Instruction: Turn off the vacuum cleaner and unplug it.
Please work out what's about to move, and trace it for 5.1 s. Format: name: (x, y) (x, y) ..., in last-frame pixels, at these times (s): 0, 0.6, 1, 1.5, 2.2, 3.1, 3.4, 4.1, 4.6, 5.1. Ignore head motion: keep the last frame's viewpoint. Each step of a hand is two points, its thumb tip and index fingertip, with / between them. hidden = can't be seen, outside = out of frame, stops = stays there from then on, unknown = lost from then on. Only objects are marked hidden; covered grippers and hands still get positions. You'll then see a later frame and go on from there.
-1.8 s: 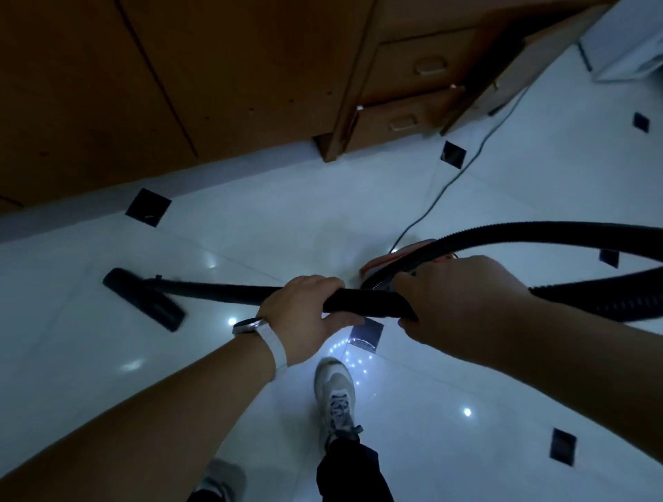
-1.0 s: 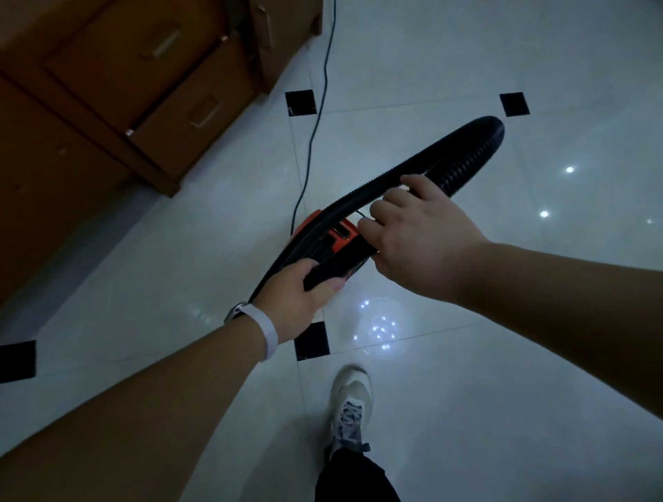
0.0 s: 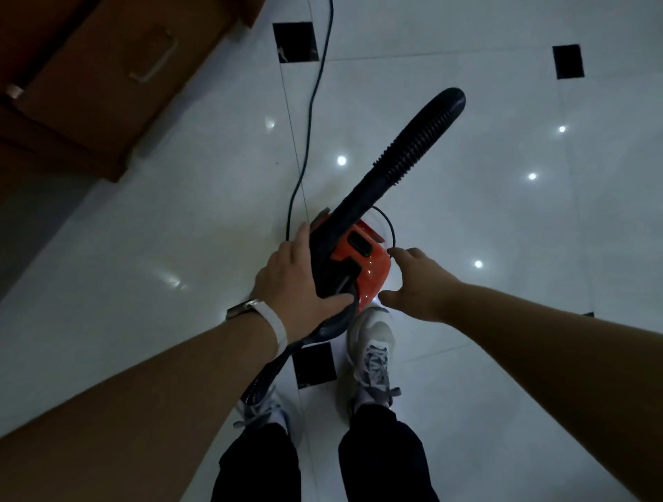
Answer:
red canister vacuum cleaner: (345, 274) (345, 274) (345, 274) (348, 273) (389, 270) hidden hidden hidden hidden hidden
black vacuum hose and wand: (334, 228) (344, 228) (344, 231) (341, 237) (390, 219) hidden hidden hidden hidden hidden
left hand: (352, 297)/(307, 220) (352, 300)/(321, 215) (352, 299)/(321, 217) (332, 268)/(319, 242) (387, 253)/(366, 234) unknown
right hand: (375, 297)/(383, 249) (356, 287)/(359, 237) (358, 281)/(363, 241) (334, 281)/(324, 282) (373, 273)/(363, 266) unknown

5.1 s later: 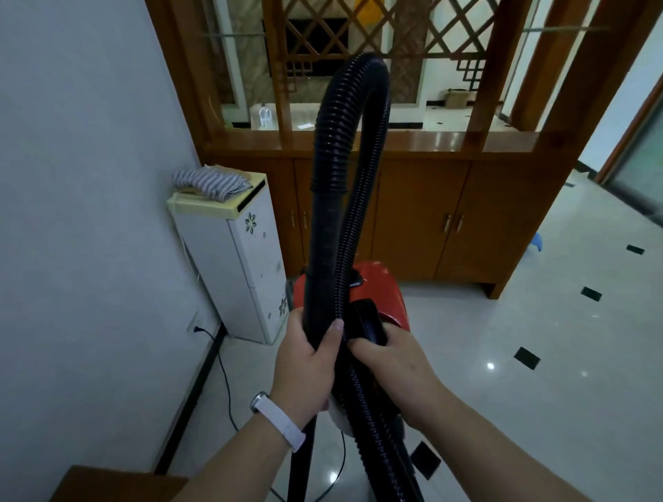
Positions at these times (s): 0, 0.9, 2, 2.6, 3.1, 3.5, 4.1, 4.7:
red canister vacuum cleaner: (365, 319) (284, 252) (240, 308) (247, 352) (244, 387) (233, 396) (239, 401) (247, 401)
black vacuum hose and wand: (322, 277) (244, 207) (197, 269) (203, 319) (212, 362) (208, 378) (215, 383) (216, 383)
left hand: (340, 318)/(331, 311) (263, 227)/(254, 225) (216, 273)/(207, 276) (226, 324)/(216, 324) (229, 367)/(222, 369) (222, 384)/(218, 388) (229, 390)/(226, 393) (230, 390)/(228, 394)
right hand: (350, 343)/(352, 349) (271, 233)/(274, 238) (221, 271)/(229, 280) (235, 320)/(239, 322) (240, 368)/(241, 370) (234, 383)/(235, 385) (235, 389)/(237, 391) (215, 358)/(214, 356)

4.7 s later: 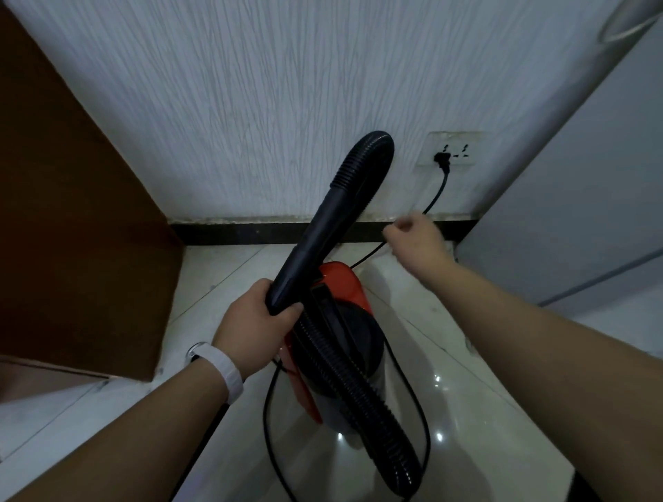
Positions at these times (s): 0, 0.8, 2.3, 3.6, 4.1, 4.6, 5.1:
red canister vacuum cleaner: (340, 336) (340, 336) (340, 336) (329, 353) (326, 358) (336, 352) hidden
black vacuum hose and wand: (309, 254) (302, 259) (234, 247) (301, 274) (292, 261) outside hidden
black power plug with cord: (442, 160) (444, 161) (263, 284) (327, 280) (323, 274) (294, 58) hidden
left hand: (300, 301)/(289, 300) (301, 303)/(292, 301) (235, 284)/(225, 281) (292, 310)/(290, 303) (287, 294)/(283, 291) (134, 102)/(138, 55) unknown
right hand: (386, 226)/(390, 225) (445, 188)/(435, 202) (296, 314)/(312, 325) (294, 314)/(291, 330) (285, 303)/(281, 320) (136, 132)/(165, 218) unknown

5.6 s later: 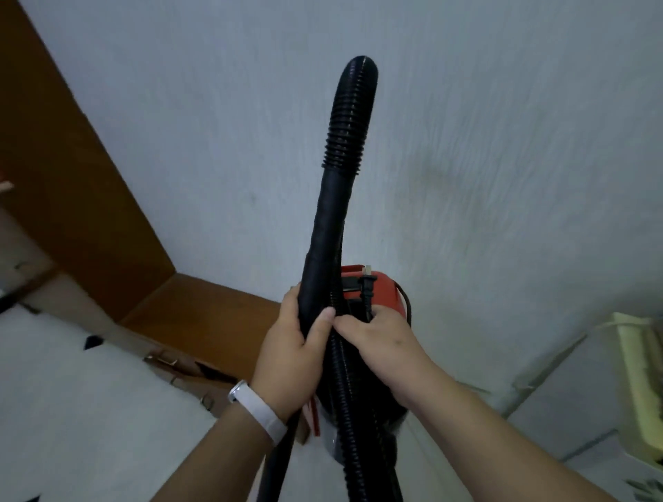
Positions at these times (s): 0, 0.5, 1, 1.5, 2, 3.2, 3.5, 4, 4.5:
red canister vacuum cleaner: (360, 347) (151, 395) outside outside outside outside outside outside outside
black vacuum hose and wand: (322, 261) (60, 285) outside outside outside outside outside outside outside
black power plug with cord: (367, 284) (151, 298) outside outside outside outside outside outside outside
left hand: (328, 309)/(321, 286) (87, 351)/(72, 319) outside outside outside outside outside outside outside
right hand: (333, 317)/(328, 331) (98, 359)/(119, 371) outside outside outside outside outside outside outside

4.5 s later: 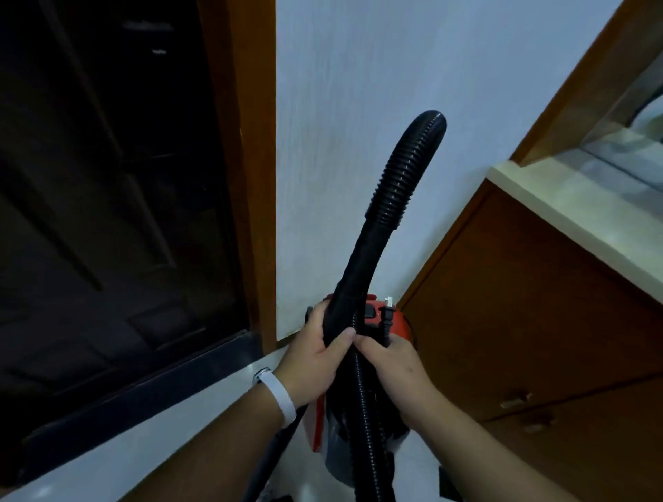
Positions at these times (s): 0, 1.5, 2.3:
red canister vacuum cleaner: (365, 371) (346, 324) (340, 336)
black vacuum hose and wand: (352, 285) (328, 297) (328, 299)
black power plug with cord: (387, 315) (351, 316) (346, 330)
left hand: (351, 325)/(346, 301) (332, 317)/(325, 319) (327, 315)/(322, 316)
right hand: (351, 335)/(346, 340) (338, 324)/(340, 322) (334, 333)/(335, 337)

